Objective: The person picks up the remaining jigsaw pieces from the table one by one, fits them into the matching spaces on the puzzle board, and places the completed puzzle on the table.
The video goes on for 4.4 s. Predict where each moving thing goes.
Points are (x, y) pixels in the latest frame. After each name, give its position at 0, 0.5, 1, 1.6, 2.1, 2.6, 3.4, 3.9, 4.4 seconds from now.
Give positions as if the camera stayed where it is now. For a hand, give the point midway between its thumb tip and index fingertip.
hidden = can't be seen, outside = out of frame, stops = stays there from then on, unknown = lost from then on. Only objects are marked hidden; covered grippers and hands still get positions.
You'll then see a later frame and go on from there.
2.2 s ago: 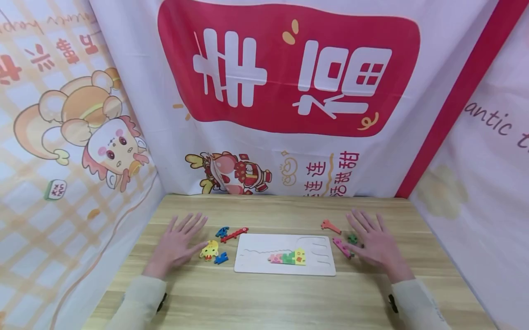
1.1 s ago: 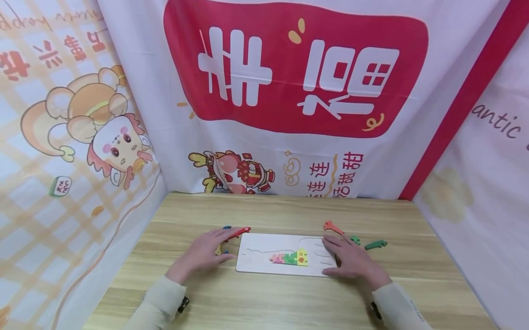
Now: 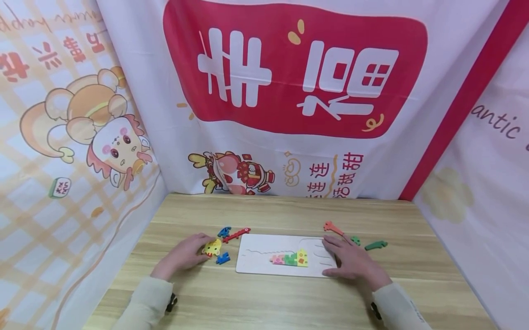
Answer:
yellow giraffe head puzzle piece: (213, 247) (215, 247) (218, 247) (217, 245) (217, 246) (217, 242) (235, 243) (239, 248) (249, 255)
left hand: (209, 247) (215, 245) (215, 245) (215, 245) (213, 246) (214, 242) (231, 242) (236, 248) (245, 255)

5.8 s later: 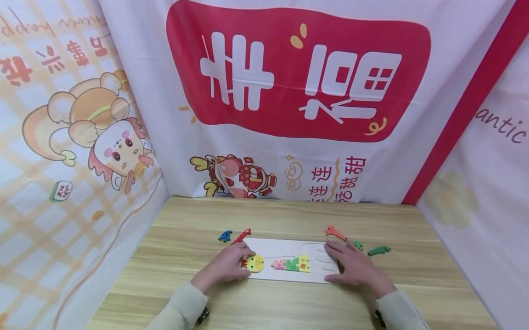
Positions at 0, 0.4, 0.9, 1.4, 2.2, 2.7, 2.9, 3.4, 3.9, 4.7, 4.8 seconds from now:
blue neck puzzle piece: (224, 264) (224, 264) (224, 264) (224, 264) (224, 264) (224, 264) (224, 264) (224, 264) (225, 262) (232, 253) (234, 252)
left hand: (251, 264) (251, 263) (250, 263) (249, 263) (245, 263) (244, 264) (244, 263) (228, 259) (222, 264) (227, 256) (229, 255)

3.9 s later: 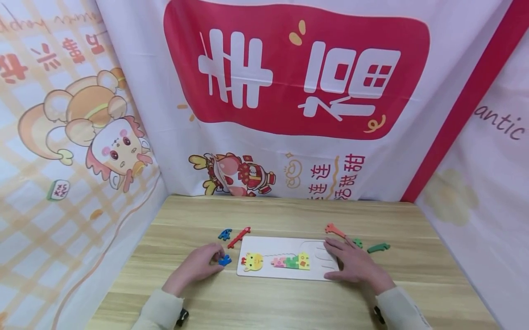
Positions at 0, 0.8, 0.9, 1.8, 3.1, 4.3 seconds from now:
blue neck puzzle piece: (225, 260) (232, 252) (233, 251) (238, 245) (246, 252) (266, 260)
left hand: (221, 263) (226, 255) (228, 253) (233, 247) (240, 251) (260, 261)

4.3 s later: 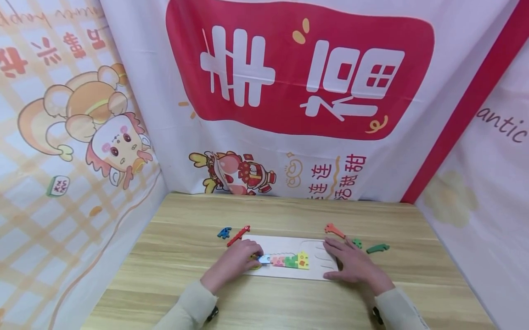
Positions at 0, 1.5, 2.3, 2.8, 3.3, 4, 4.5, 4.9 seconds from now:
left hand: (260, 260) (263, 262) (261, 262) (250, 253) (246, 259) (246, 259) (244, 246) (236, 238)

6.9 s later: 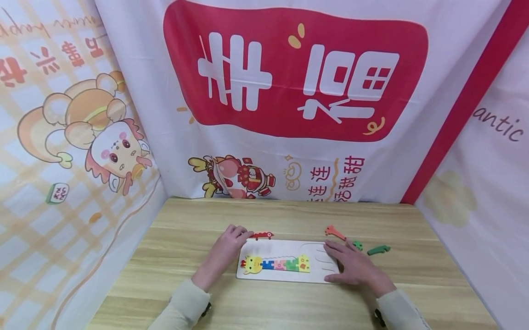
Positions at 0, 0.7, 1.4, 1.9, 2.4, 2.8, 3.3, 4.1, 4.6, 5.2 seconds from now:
long red mane puzzle piece: (260, 236) (273, 246) (280, 254) stops
left hand: (246, 238) (262, 249) (269, 256) (270, 259) (271, 259) (270, 260) (267, 259) (249, 259) stops

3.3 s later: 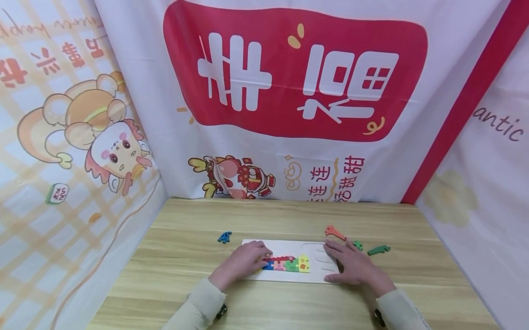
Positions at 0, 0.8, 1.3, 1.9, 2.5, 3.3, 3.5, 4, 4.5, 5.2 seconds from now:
left hand: (267, 259) (249, 259) stops

